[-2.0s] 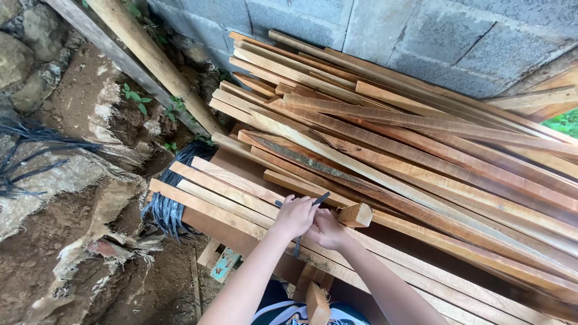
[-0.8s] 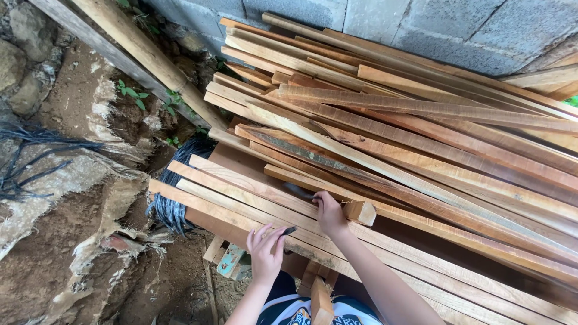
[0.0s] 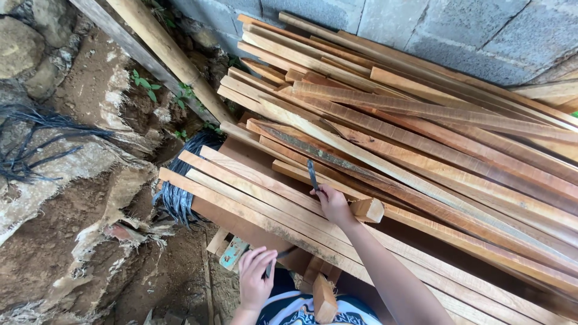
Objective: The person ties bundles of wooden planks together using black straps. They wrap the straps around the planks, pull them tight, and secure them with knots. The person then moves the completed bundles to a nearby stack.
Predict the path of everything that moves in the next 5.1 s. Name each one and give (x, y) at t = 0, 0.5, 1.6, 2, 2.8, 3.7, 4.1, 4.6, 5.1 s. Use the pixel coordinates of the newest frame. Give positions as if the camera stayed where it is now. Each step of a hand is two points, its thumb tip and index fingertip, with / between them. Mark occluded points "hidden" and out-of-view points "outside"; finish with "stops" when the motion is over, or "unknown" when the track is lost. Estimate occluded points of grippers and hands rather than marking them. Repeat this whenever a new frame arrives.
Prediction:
black strap: (287, 251) (281, 248) (313, 182) (299, 217) (306, 195) (302, 208) (304, 202) (306, 193) (299, 206)
left hand: (278, 262)/(277, 254) (269, 270)/(272, 259) (313, 189)/(314, 188) (311, 176)/(311, 175) (316, 197)/(315, 194) (310, 191)/(309, 192) (303, 191)/(310, 190) (316, 199)/(323, 207) (302, 212)/(306, 224)
right hand: (319, 193)/(313, 193) (319, 192)/(314, 190) (308, 196)/(304, 198) (309, 193)/(308, 203) (316, 190)/(317, 189) (313, 199)/(312, 187) (315, 192)/(310, 189) (324, 180)/(316, 188) (319, 179)/(316, 189)

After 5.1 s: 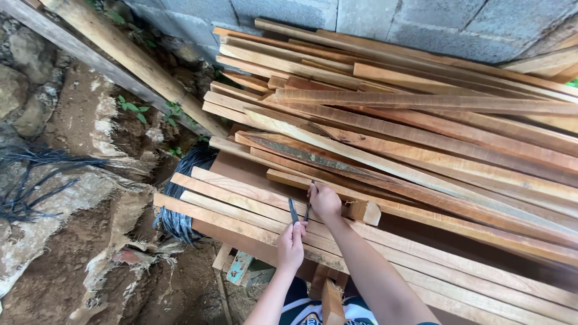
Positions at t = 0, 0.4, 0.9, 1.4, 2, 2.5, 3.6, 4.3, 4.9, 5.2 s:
black strap: (295, 217) (305, 219) (302, 226) (297, 239) (307, 216) (297, 237) (308, 209) stops
left hand: (297, 225)/(304, 236) (296, 228)/(305, 232) (291, 232)/(298, 245) (300, 183)/(305, 202) (301, 220)/(304, 240) (298, 265)/(284, 227) (309, 216)/(305, 227) (310, 226)/(310, 225) stops
right hand: (313, 186)/(311, 196) (309, 202)/(309, 205) (307, 205)/(305, 213) (309, 200)/(308, 207) (307, 206)/(308, 212) (308, 199)/(305, 212) (314, 210)/(317, 214) (302, 195)/(301, 206) (308, 203)/(303, 212) (310, 197)/(306, 206)

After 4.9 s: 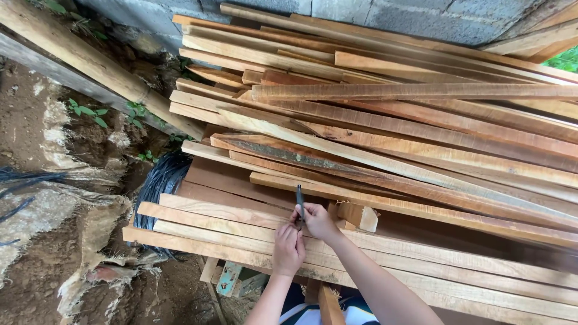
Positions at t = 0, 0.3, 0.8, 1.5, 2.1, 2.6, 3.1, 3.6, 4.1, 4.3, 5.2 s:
black strap: (301, 215) (299, 216) (289, 197) (293, 216) (293, 215) (294, 213) (294, 235) (298, 231) stops
left hand: (302, 234)/(301, 234) (302, 233)/(302, 232) (290, 200)/(295, 215) (295, 231)/(299, 231) (295, 232)/(298, 234) (296, 230)/(299, 233) (280, 212)/(288, 214) (297, 212)/(294, 208) (290, 215)/(289, 213) stops
right hand: (298, 208)/(293, 217) (299, 199)/(295, 209) (292, 204)/(290, 209) (292, 202)/(291, 210) (295, 210)/(290, 217) (298, 204)/(296, 208) (291, 205)/(291, 200) (293, 210)/(294, 219) (294, 209)/(294, 210) (294, 214)/(297, 207) (296, 219)/(296, 213)

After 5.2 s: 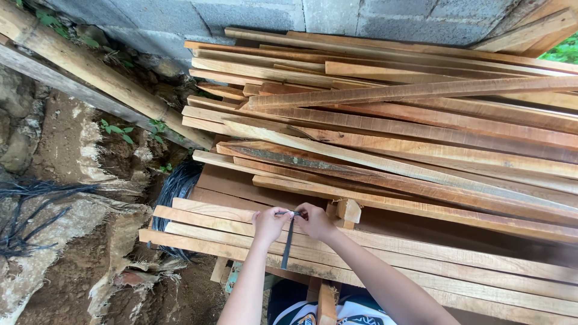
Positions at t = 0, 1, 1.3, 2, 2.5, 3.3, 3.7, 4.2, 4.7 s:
bundle of pale wooden planks: (372, 258) (372, 258) (372, 258) (372, 258) (368, 254) (381, 250) (372, 233) stops
left hand: (290, 215)/(290, 213) (285, 188)/(282, 189) (292, 190)/(289, 192) (294, 212)/(292, 213) (255, 255)/(273, 250) (274, 254)/(281, 253) (231, 268)/(233, 263) (166, 247)/(170, 243) (169, 248)/(174, 242)
right hand: (296, 220)/(296, 214) (301, 234)/(308, 234) (291, 202)/(290, 205) (289, 186)/(285, 193) (273, 224)/(292, 213) (278, 224)/(294, 220) (236, 212)/(235, 193) (204, 243)/(209, 240) (187, 253)/(191, 246)

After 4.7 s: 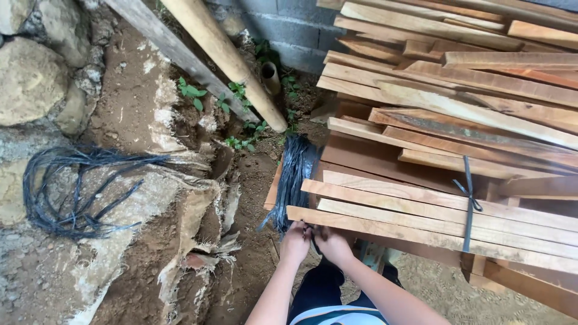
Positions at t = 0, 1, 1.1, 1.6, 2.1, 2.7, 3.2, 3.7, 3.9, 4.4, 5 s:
black strap: (313, 238) (406, 276) (426, 276) outside outside outside outside outside outside outside outside
bundle of pale wooden planks: (465, 226) (465, 226) (465, 226) (465, 226) (465, 226) (465, 226) (503, 235) (541, 243) (559, 245) outside outside
left hand: (307, 231)/(305, 224) (421, 287)/(418, 279) (445, 301)/(438, 286) outside outside outside outside outside outside outside outside
right hand: (318, 237)/(318, 229) (447, 311)/(436, 276) (464, 324)/(450, 289) outside outside outside outside outside outside outside outside

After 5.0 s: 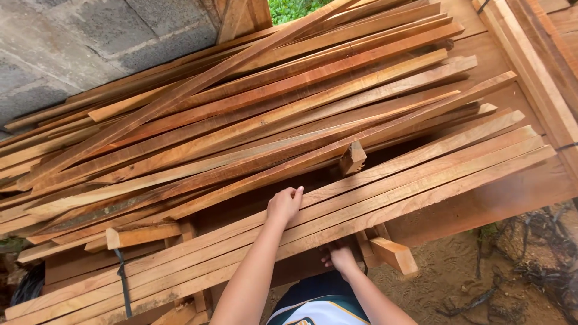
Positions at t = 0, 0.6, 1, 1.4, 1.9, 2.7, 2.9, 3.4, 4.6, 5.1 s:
black strap: (363, 267) (306, 186) (307, 179) (301, 183) (306, 183) (310, 182) (305, 187) (305, 188) (306, 192) (302, 188)
left hand: (299, 189)/(296, 197) (306, 193)/(302, 197) (306, 184)/(306, 187) (301, 189)/(303, 191) (295, 182)/(300, 185) (299, 187)/(301, 186) (303, 195)/(308, 193) (307, 185)/(306, 197) (306, 192)/(307, 195) (308, 185)/(305, 200)
right hand: (330, 244)/(323, 245) (325, 247)/(320, 250) (331, 249)/(334, 256) (312, 221)/(312, 235) (309, 197)/(306, 191) (312, 200)/(310, 193) (303, 198)/(304, 199) (305, 195)/(302, 198) (318, 205)/(314, 201) (311, 200)/(308, 196)

